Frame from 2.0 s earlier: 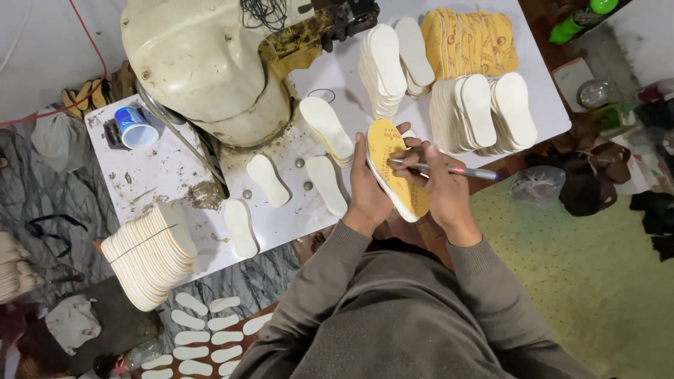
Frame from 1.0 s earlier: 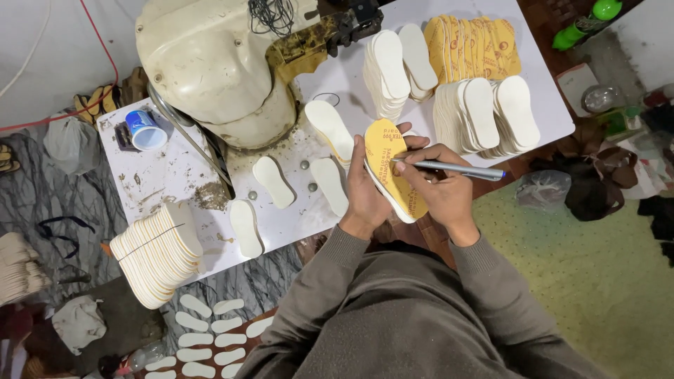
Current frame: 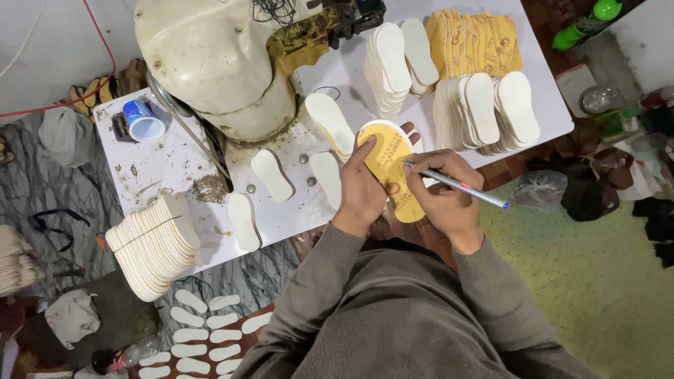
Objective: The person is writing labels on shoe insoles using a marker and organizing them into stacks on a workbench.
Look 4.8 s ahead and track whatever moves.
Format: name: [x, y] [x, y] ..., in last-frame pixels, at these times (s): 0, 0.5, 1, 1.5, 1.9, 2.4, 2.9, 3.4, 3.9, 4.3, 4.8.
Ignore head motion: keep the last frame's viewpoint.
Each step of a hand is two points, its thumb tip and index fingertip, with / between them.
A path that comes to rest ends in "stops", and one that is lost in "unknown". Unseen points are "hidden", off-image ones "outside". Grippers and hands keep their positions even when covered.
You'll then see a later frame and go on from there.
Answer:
silver marker with blue end: [458, 185] [447, 179] [446, 189] [449, 172] [459, 180] [411, 199] [422, 205] [408, 164] [344, 142] [379, 183] [398, 177]
bunch of white and yellow insoles: [392, 168] [390, 170] [388, 163] [385, 162] [386, 163] [376, 172] [392, 171] [415, 145] [416, 151] stops
bunch of white and yellow insoles: [330, 122] [330, 122] [330, 122] [330, 122] [330, 122] [330, 122] [330, 122] [330, 122] [325, 122] [319, 149] [326, 156]
left hand: [376, 137]/[376, 129] [374, 143]/[376, 137] [368, 135]/[371, 127] [363, 134]/[368, 122] [361, 134]/[369, 124] [346, 142]/[371, 134] [368, 152]/[391, 150] [351, 173]/[366, 170] [326, 176]/[333, 174] [314, 147]/[308, 134] [296, 153]/[299, 143]
right hand: [407, 166]/[415, 170] [392, 170]/[400, 169] [396, 179]/[400, 181] [391, 154]/[401, 156] [405, 163]/[412, 167] [389, 197]/[393, 181] [400, 201]/[403, 192] [397, 155]/[400, 153] [338, 141]/[337, 129] [341, 184]/[351, 174] [371, 161]/[376, 165]

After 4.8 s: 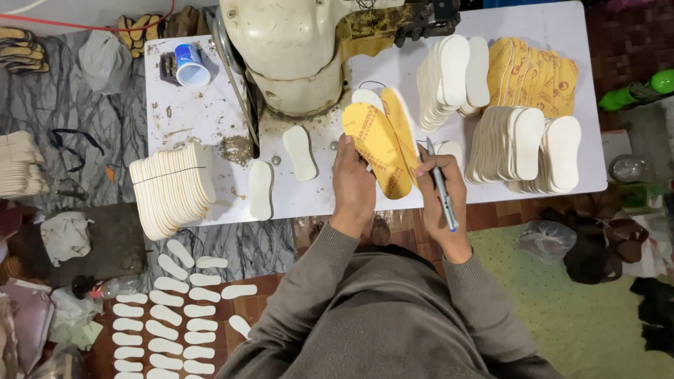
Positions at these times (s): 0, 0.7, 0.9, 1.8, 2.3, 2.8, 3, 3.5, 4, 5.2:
silver marker with blue end: [441, 187] [404, 191] [398, 191] [365, 221] [376, 218] [351, 231] [347, 234] [350, 236] [353, 238] [293, 222]
bunch of white and yellow insoles: [383, 147] [344, 197] [326, 201] [279, 219] [271, 221] [282, 223] [279, 225] [268, 223] [270, 224] [272, 198]
left hand: [346, 138]/[347, 129] [318, 155]/[358, 134] [306, 159]/[344, 137] [266, 170]/[309, 145] [236, 175]/[299, 147] [293, 178]/[301, 167] [290, 180]/[298, 170] [275, 181]/[288, 169] [277, 181]/[292, 171] [261, 175]/[280, 173]
right hand: [419, 165]/[422, 170] [361, 186]/[356, 182] [345, 203]/[358, 197] [309, 211]/[321, 210] [327, 209]/[338, 213] [297, 215]/[314, 220] [294, 213]/[308, 220] [296, 219]/[309, 226] [304, 212]/[314, 220] [268, 219]/[277, 205]

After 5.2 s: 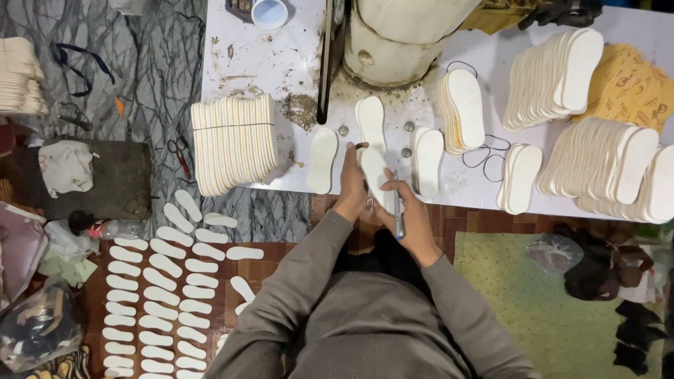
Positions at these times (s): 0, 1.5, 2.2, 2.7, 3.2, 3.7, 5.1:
silver marker with blue end: [398, 208] [480, 131] [449, 206] [480, 218] [489, 199] [488, 224] [484, 219]
bunch of white and yellow insoles: [377, 177] [389, 117] stops
bunch of white and yellow insoles: [463, 108] [469, 98] [395, 166] [401, 179] [413, 171] [410, 173] [428, 175]
left hand: [350, 146]/[368, 147] [432, 115]/[420, 99] [371, 146]/[377, 132] [373, 129]/[412, 117] [383, 121]/[438, 103] [378, 120]/[440, 101] [431, 142]/[430, 135]
right hand: [370, 200]/[379, 186] [464, 119]/[476, 107] [416, 183]/[422, 186] [471, 175]/[440, 162] [415, 180]/[427, 170] [409, 195]/[427, 207] [430, 183]/[446, 193]

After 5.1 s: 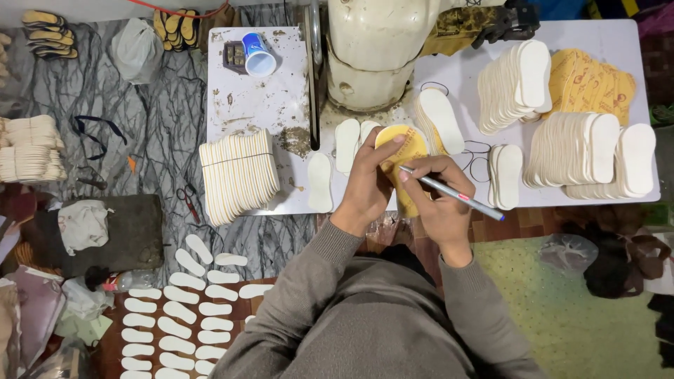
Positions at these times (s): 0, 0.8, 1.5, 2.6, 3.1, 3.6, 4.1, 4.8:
silver marker with blue end: [453, 194] [460, 204] [471, 199] [395, 213] [382, 159] [452, 133] [423, 187] [441, 182]
bunch of white and yellow insoles: [402, 166] [404, 172] [407, 183] [364, 184] [375, 130] stops
bunch of white and yellow insoles: [441, 121] [441, 121] [441, 121] [441, 121] [441, 121] [439, 112] [382, 157] [384, 184]
left hand: [400, 138]/[400, 135] [393, 135]/[423, 136] [396, 136]/[422, 138] [331, 159]/[361, 157] [342, 163]/[355, 167] [365, 163]/[371, 163] [362, 137]/[366, 131] [357, 150]/[391, 142]
right hand: [404, 171]/[418, 177] [404, 183]/[417, 193] [418, 174]/[430, 183] [365, 208]/[374, 194] [371, 156]/[378, 152] [442, 131]/[448, 122] [393, 169]/[402, 173] [457, 160]/[403, 177]

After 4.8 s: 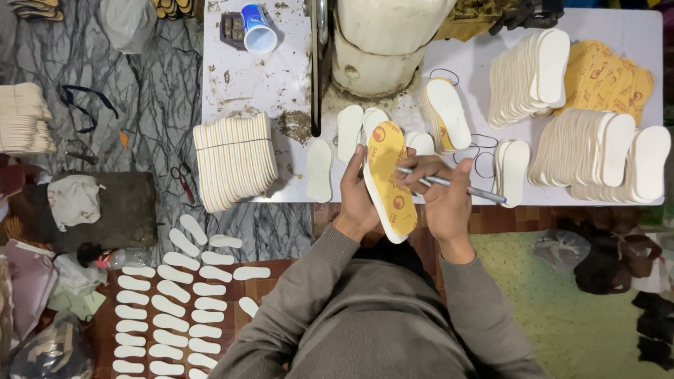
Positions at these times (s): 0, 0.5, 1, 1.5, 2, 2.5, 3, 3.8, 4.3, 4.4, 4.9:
silver marker with blue end: [453, 185] [451, 190] [463, 189] [453, 202] [486, 206] [450, 209] [452, 215] [463, 211] [479, 220] [456, 212] [509, 213]
bunch of white and yellow insoles: [390, 181] [394, 188] [392, 182] [390, 181] [399, 177] [402, 192] [400, 185] [412, 183] [423, 179] [437, 176] [508, 168]
left hand: [363, 145]/[400, 137] [373, 143]/[412, 137] [366, 149]/[405, 128] [363, 149]/[403, 129] [376, 142]/[387, 133] [389, 149]/[413, 150] [383, 143]/[408, 143] [389, 141]/[415, 141] [371, 136]/[411, 132] [382, 137]/[419, 134] [449, 143]/[472, 146]
right hand: [472, 163]/[412, 178] [390, 180]/[403, 181] [402, 177]/[414, 180] [395, 179]/[407, 183] [429, 179]/[443, 185] [399, 194]/[410, 196] [402, 195]/[412, 201] [416, 184]/[427, 188] [450, 184]/[445, 185] [417, 204]/[434, 185] [472, 197]/[490, 186]

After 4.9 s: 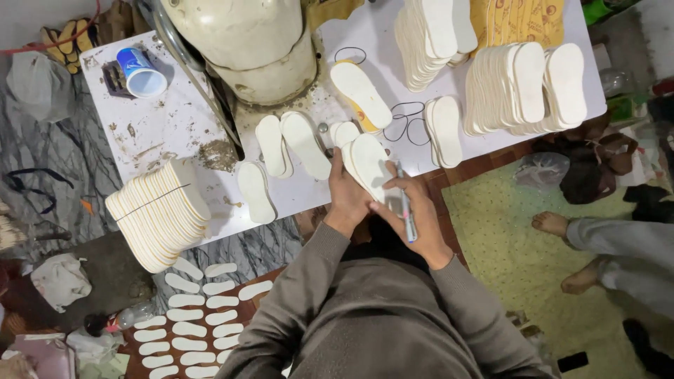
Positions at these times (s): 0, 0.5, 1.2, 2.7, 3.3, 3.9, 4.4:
silver marker with blue end: [405, 205] [409, 157] [402, 112] [426, 129] [447, 121] [449, 132] [439, 150]
bunch of white and yellow insoles: [375, 172] [411, 117] [401, 127] [401, 127] hidden hidden hidden
bunch of white and yellow insoles: [360, 95] [360, 95] [356, 93] [362, 138] [381, 144] [372, 144] [366, 148]
left hand: [337, 145]/[368, 137] [348, 151]/[355, 150] [363, 106]/[349, 103] [310, 117]/[355, 90] [339, 115]/[384, 91] [328, 121]/[376, 92] [321, 127]/[369, 96]
right hand: [366, 201]/[382, 183] [403, 150]/[403, 142] [394, 102]/[401, 97] [405, 109]/[397, 110] [386, 135]/[400, 131] [383, 141]/[396, 140] [370, 149]/[383, 147]

